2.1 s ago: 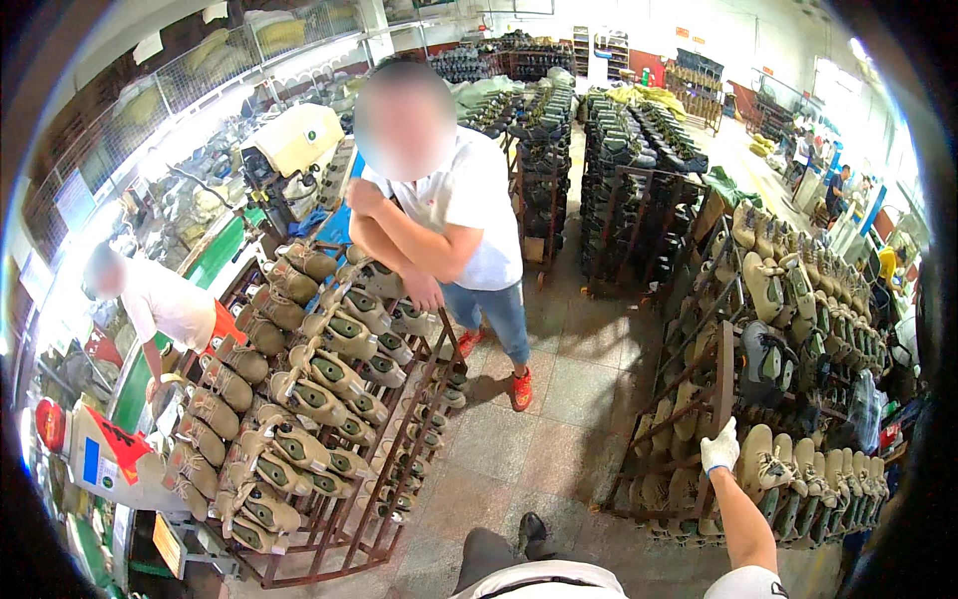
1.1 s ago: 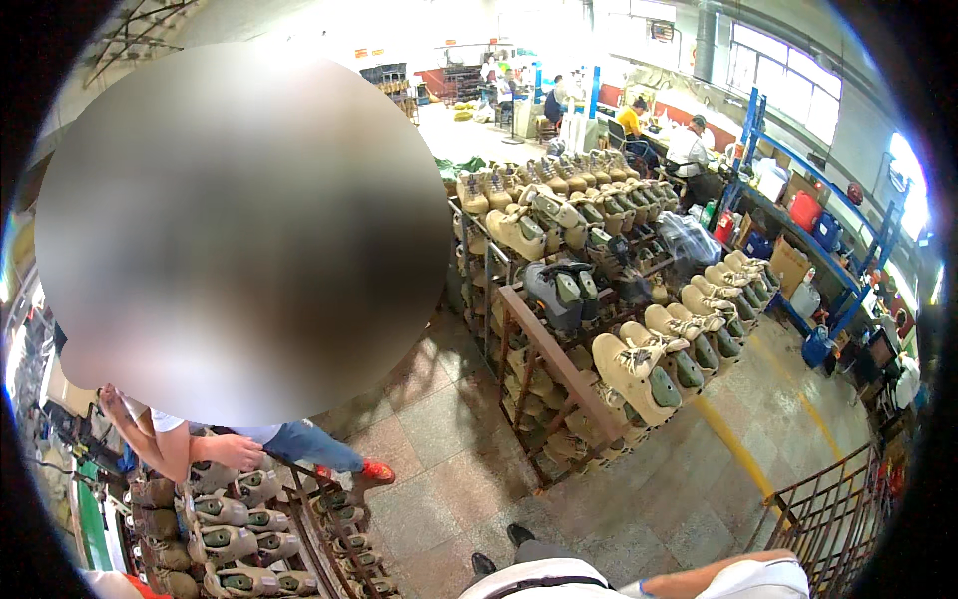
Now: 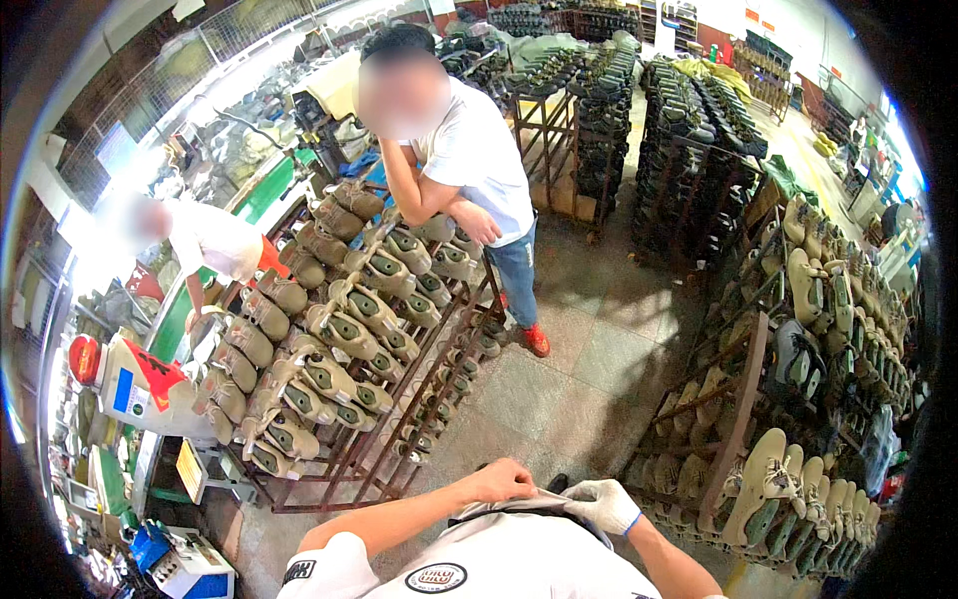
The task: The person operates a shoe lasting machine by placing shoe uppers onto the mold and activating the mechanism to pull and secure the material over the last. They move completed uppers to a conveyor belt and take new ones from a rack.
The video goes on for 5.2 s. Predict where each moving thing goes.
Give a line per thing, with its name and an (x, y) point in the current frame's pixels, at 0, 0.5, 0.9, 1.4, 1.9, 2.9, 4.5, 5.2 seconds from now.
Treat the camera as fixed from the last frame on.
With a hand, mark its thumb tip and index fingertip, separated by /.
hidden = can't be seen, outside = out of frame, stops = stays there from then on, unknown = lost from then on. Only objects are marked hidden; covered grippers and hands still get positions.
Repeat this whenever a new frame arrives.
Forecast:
left hand: (533, 494)/(527, 492) (487, 485)/(489, 479) (453, 481)/(456, 480) (413, 520)/(418, 519) (332, 577)/(342, 576) outside (125, 540)/(128, 548) (131, 543)/(137, 547)
right hand: (565, 505)/(568, 498) (511, 493)/(512, 484) (483, 487)/(476, 476) (436, 511)/(434, 505) (335, 544)/(340, 543) (215, 561)/(220, 562) (140, 485)/(145, 482) (140, 477)/(143, 468)

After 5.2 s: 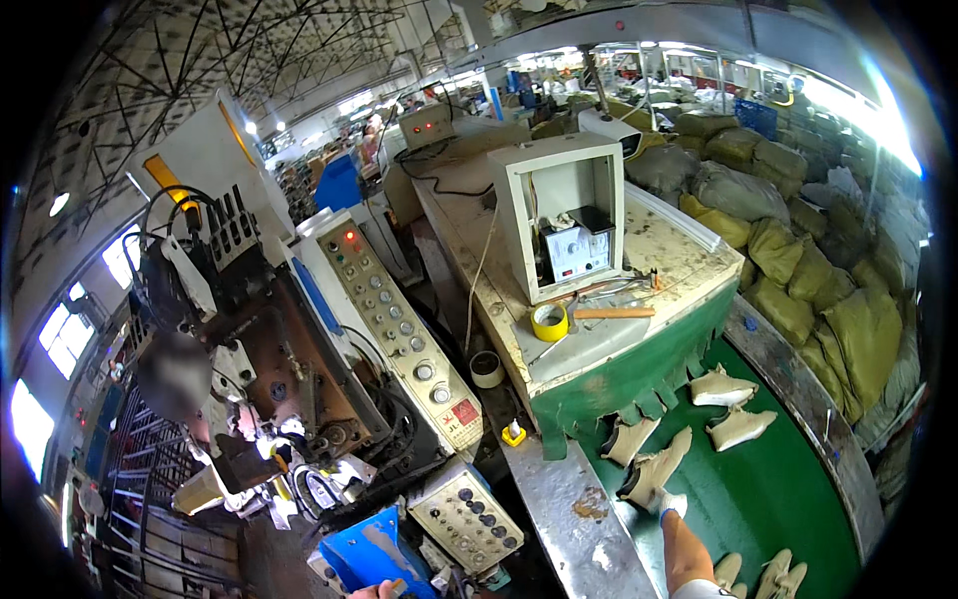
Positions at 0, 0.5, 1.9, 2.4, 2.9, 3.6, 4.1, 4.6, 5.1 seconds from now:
beige lace-up shoe upper on last: (654, 470) (654, 475) (354, 544) (338, 523) (342, 520) (345, 520) (325, 517) (286, 546) (326, 536)
beige lace-up shoe upper on last: (739, 428) (739, 428) (739, 428) (739, 428) (739, 428) (739, 428) (739, 428) (739, 428) (743, 448)
left hand: (387, 586)/(381, 595) (375, 581)/(377, 594) (324, 523)/(325, 518) (320, 523)/(325, 517) (341, 532)/(347, 525) (341, 531)/(345, 523) (349, 534)/(319, 530) (309, 563)/(306, 560) (341, 550)/(315, 541)
right hand: (654, 492)/(673, 498) (650, 472)/(656, 468) (364, 526)/(366, 512) (348, 507)/(350, 503) (354, 506)/(354, 508) (357, 505)/(357, 510) (649, 509)/(644, 509) (725, 465)/(735, 466) (689, 433)/(690, 435)

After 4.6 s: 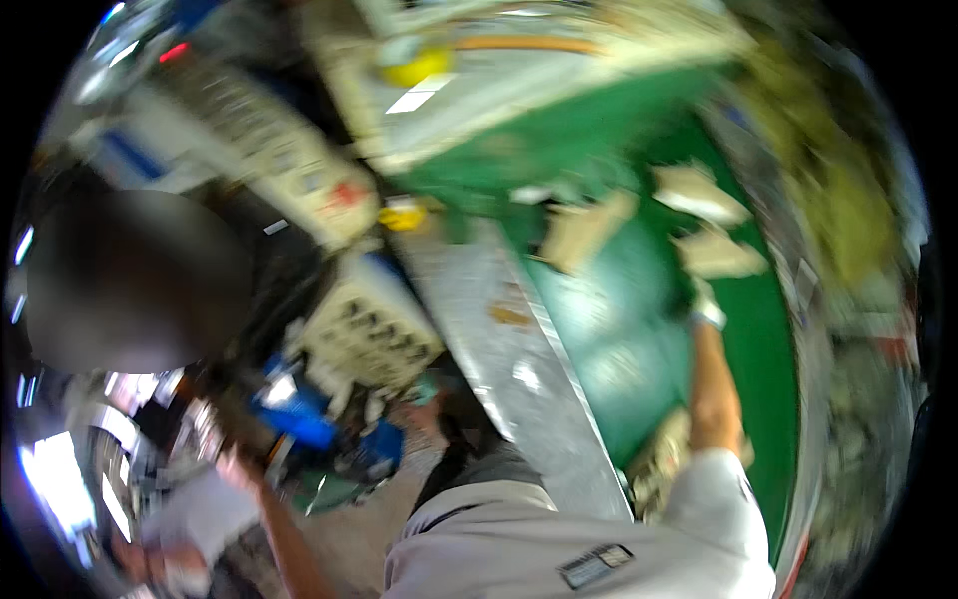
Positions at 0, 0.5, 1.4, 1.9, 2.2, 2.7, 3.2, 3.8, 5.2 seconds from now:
beige lace-up shoe upper on last: (207, 434) (229, 409) (229, 395) (304, 431) (304, 431) (304, 431) (304, 431) (304, 431) hidden
beige lace-up shoe upper on last: (717, 255) (713, 276) (307, 406) (247, 449) (243, 442) (244, 431) (235, 430) (214, 425) (222, 397)
left hand: (232, 440)/(230, 436) (243, 422)/(223, 418) (245, 441)/(229, 414) (229, 406)/(239, 390) (227, 403)/(237, 402) (224, 396)/(238, 403) (231, 390)/(238, 389) (222, 406)/(217, 393) (242, 389)/(252, 379)
right hand: (685, 277)/(696, 280) (646, 225)/(646, 226) (338, 372)/(335, 364) (304, 377)/(299, 371) (299, 372)/(292, 367) (299, 363)/(295, 359) (275, 380)/(273, 370) (241, 381)/(245, 358) (237, 363)/(244, 360)

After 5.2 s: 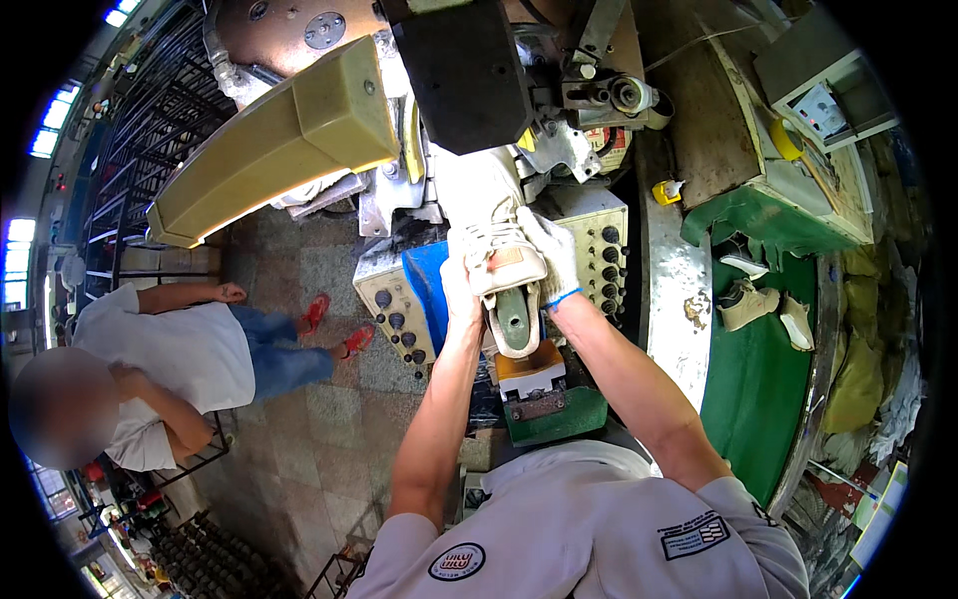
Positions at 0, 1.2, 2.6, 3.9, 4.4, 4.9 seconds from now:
beige lace-up shoe upper on last: hidden (439, 424) (732, 437) stops
beige lace-up shoe upper on last: (494, 240) (490, 261) (467, 264) hidden hidden (477, 320)
beige lace-up shoe upper on last: (747, 305) (747, 305) (736, 317) (489, 238) (488, 238) (487, 255)
left hand: (462, 246)/(484, 242) (453, 418)/(431, 395) (450, 296)/(416, 266) (446, 242)/(453, 232) (456, 244)/(477, 233) (485, 358)/(473, 348)
right hand: (520, 212)/(508, 214) (653, 336)/(637, 307) (745, 327)/(732, 315) (515, 206)/(502, 201) (520, 207)/(507, 212) (539, 336)/(549, 266)

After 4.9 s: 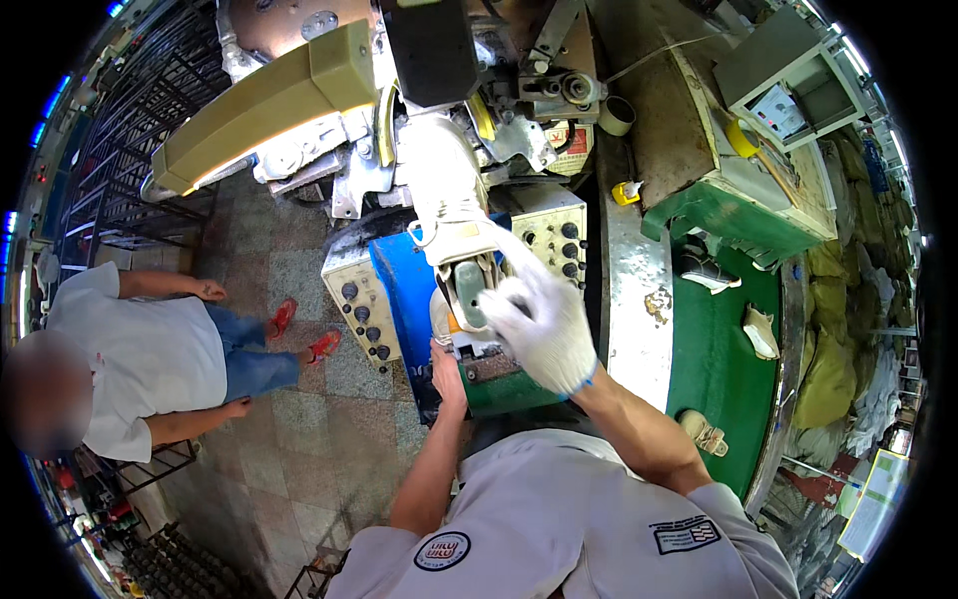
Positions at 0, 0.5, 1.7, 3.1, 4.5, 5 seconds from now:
beige lace-up shoe upper on last: (442, 317) (433, 314) (701, 368) (690, 394) stops
beige lace-up shoe upper on last: (452, 217) (452, 217) (452, 224) (627, 307) (712, 411) (712, 411)
beige lace-up shoe upper on last: (760, 332) (760, 332) (760, 332) (760, 332) (762, 335) (649, 283)
left hand: (450, 354)/(438, 346) (446, 338)/(439, 344) (502, 276)/(424, 256) (564, 340)/(576, 334) (491, 334)/(476, 339) (578, 231)/(568, 228)
right hand: (498, 299)/(508, 238) (486, 294)/(485, 283) (700, 348)/(691, 332) (679, 268)/(637, 251) (758, 347)/(752, 334) (665, 270)/(631, 263)

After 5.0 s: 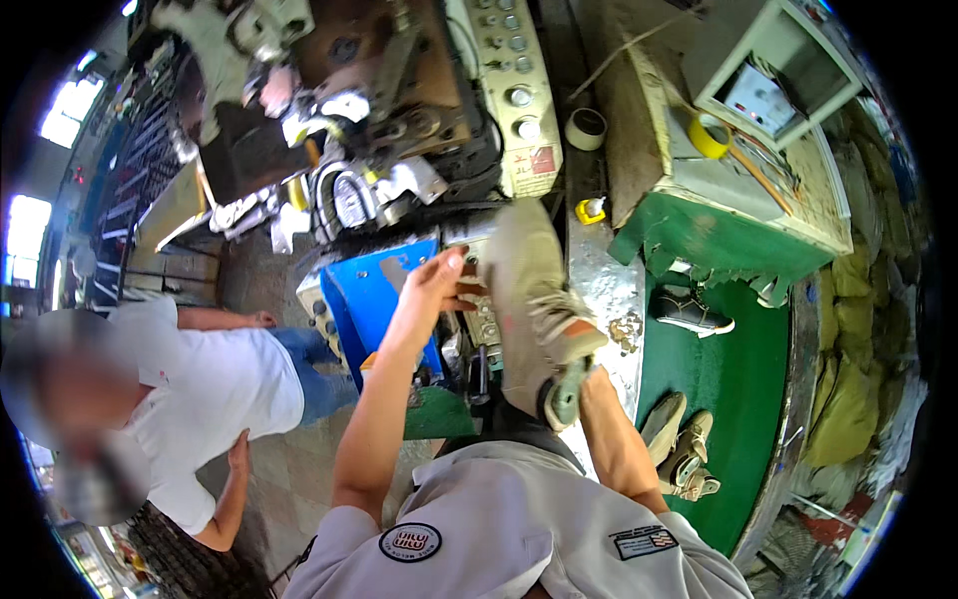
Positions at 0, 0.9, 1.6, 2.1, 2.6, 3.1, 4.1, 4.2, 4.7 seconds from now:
beige lace-up shoe upper on last: (539, 311) (353, 257) (366, 252) (372, 259) (351, 258) (344, 259) (357, 241) (352, 237) (481, 354)
left hand: (455, 261)/(465, 256) (342, 260)/(352, 253) (363, 267)/(374, 256) (327, 271)/(348, 262) (384, 290)/(344, 273) (375, 291)/(340, 276) (392, 290)/(351, 273) (386, 292)/(352, 272) (430, 386)/(471, 378)
right hand: (567, 297)/(534, 289) (382, 230)/(375, 231) (388, 231)/(381, 242) (439, 250)/(433, 250) (612, 365)/(603, 372) (555, 323)/(549, 329) (404, 377)/(415, 339) (434, 350)/(443, 322) (522, 322)/(469, 290)

